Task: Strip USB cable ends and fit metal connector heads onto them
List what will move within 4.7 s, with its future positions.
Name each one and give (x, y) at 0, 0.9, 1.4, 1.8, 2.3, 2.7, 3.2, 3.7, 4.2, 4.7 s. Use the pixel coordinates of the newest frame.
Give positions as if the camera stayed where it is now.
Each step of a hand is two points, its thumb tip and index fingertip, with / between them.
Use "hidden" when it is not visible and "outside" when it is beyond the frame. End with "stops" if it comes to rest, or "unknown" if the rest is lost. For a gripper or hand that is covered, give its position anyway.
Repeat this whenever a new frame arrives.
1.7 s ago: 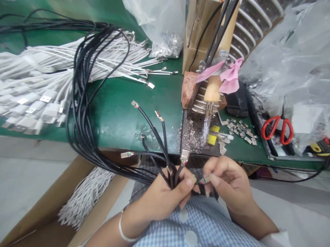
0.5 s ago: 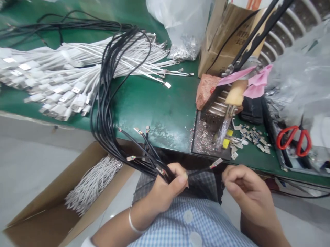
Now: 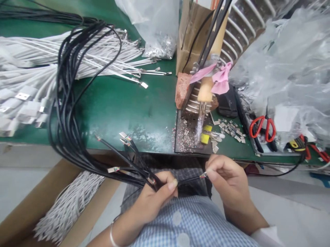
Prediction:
left hand: (175, 180)/(171, 198) (187, 179)/(182, 193) (187, 182)/(180, 189) (188, 182)/(180, 188) (187, 184)/(179, 191) (187, 182)/(181, 188) (186, 183)/(181, 190) (185, 181)/(179, 187) (186, 178)/(180, 185) (184, 165)/(179, 173)
right hand: (207, 171)/(209, 178) (204, 171)/(207, 181) (206, 174)/(203, 176) (205, 173)/(203, 175) (205, 175)/(203, 175) (204, 175)/(202, 176) (205, 174)/(202, 175) (204, 173)/(202, 174) (205, 172)/(206, 181) (208, 165)/(208, 167)

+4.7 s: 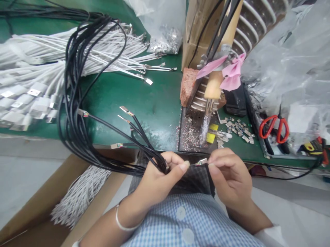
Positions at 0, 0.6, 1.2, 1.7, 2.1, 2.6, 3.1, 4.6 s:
left hand: (188, 164)/(182, 172) (188, 155)/(183, 162) (189, 155)/(183, 162) (188, 155)/(183, 162) (187, 158)/(182, 169) (187, 156)/(181, 168) (190, 157)/(187, 162) (197, 160)/(189, 164)
right hand: (212, 166)/(214, 168) (205, 158)/(205, 161) (205, 158)/(205, 160) (205, 159)/(205, 161) (206, 166)/(206, 167) (206, 160)/(206, 163) (204, 158)/(204, 162) (205, 163)/(204, 164)

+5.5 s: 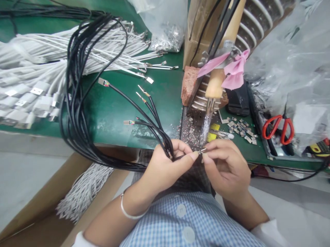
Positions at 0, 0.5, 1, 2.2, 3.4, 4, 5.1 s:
bundle of black USB cables: (76, 128) (77, 127) (78, 128) (75, 130) (71, 137) stops
left hand: (197, 155)/(189, 159) (197, 161)/(189, 166) (198, 172)/(191, 180) (188, 166)/(193, 178) (177, 170)/(185, 162) (195, 185)/(190, 184) (194, 181)/(190, 185)
right hand: (205, 157)/(205, 160) (206, 165)/(206, 167) (208, 168)/(214, 174) (209, 175)/(213, 181) (186, 192)/(188, 188) (203, 176)/(198, 182) (203, 181)/(199, 180)

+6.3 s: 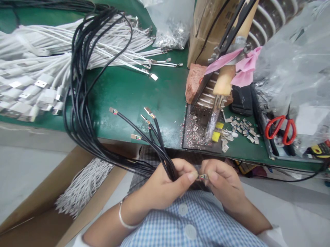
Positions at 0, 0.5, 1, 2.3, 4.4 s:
yellow binder clip tool: (219, 132) (219, 132) (219, 132) (228, 147) hidden
left hand: (200, 174)/(193, 184) (201, 173)/(192, 183) (202, 172)/(193, 183) (185, 168)/(181, 172) (188, 160)/(183, 169)
right hand: (211, 173)/(209, 188) (210, 172)/(209, 187) (210, 171)/(210, 186) (244, 160)/(250, 154) unknown

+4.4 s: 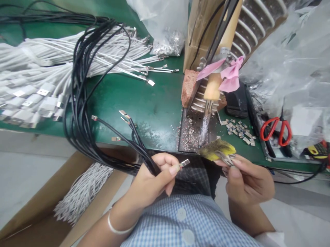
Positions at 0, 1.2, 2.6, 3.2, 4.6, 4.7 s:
bundle of black USB cables: (80, 132) (86, 127) stops
left hand: (182, 164)/(178, 172) (198, 153)/(193, 162) stops

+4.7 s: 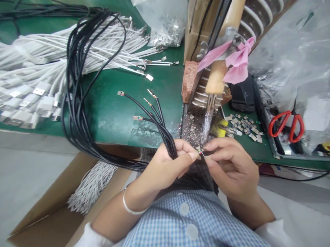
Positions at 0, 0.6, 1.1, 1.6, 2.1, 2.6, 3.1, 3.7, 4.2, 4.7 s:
bundle of black USB cables: (77, 126) (77, 126) (76, 129) (75, 132) (75, 133) (75, 134) (75, 134) (79, 123) (71, 135) (72, 139)
red-handled scissors: (288, 122) (288, 122) (288, 122) (288, 122) (288, 122) (288, 122) (288, 122) (288, 122) (294, 127) (302, 184)
left hand: (201, 152)/(194, 162) (199, 160)/(192, 165) (197, 165)/(192, 172) (200, 177)/(197, 181) (200, 177)/(201, 183) (198, 181)/(201, 188) (197, 185)/(198, 192) (189, 173)/(188, 183) (186, 174)/(184, 178) (186, 169)/(191, 178)
right hand: (207, 158)/(209, 163) (209, 165)/(209, 169) (210, 173)/(211, 179) (209, 170)/(208, 171) (211, 174)/(210, 177) (210, 177)/(208, 182) (212, 183)/(206, 187) (265, 152)/(259, 154) (284, 124)/(307, 123) (300, 178)/(269, 161)

